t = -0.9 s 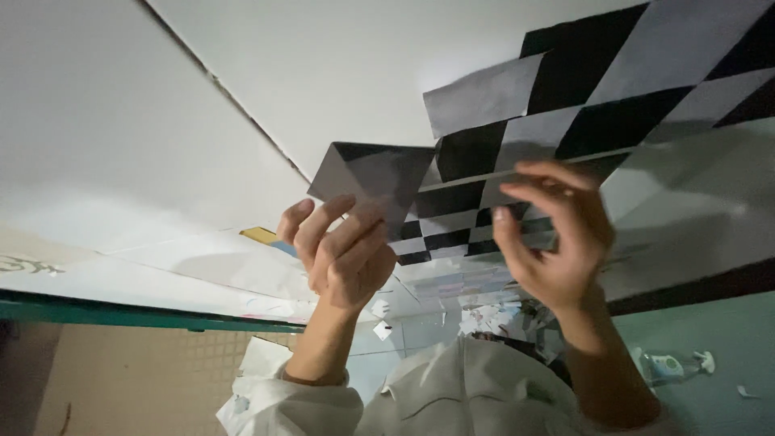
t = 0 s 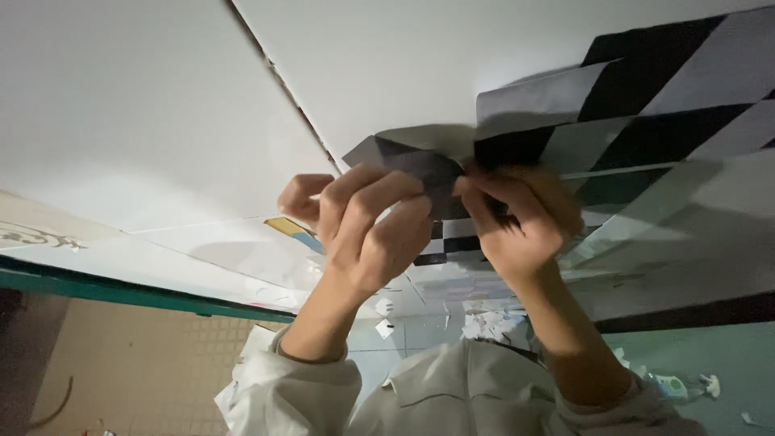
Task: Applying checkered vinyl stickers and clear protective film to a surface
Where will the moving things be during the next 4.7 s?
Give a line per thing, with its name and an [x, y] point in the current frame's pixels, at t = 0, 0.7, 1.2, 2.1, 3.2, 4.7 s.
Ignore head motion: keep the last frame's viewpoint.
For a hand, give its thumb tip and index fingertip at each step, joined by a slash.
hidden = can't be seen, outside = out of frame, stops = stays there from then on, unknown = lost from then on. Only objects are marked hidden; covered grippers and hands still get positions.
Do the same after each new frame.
gray square vinyl sticker: [412, 170] [427, 162] [425, 147] [408, 158] [524, 320] [537, 281]
left hand: [417, 186]/[424, 207] [403, 148]/[420, 168] [405, 127]/[411, 155] [400, 147]/[397, 185] [519, 305]/[524, 295] [523, 262]/[514, 265]
right hand: [464, 172]/[474, 176] [467, 170]/[469, 180] [457, 186]/[459, 194] [462, 185]/[460, 193] [532, 315]/[542, 296] [553, 266]/[558, 270]

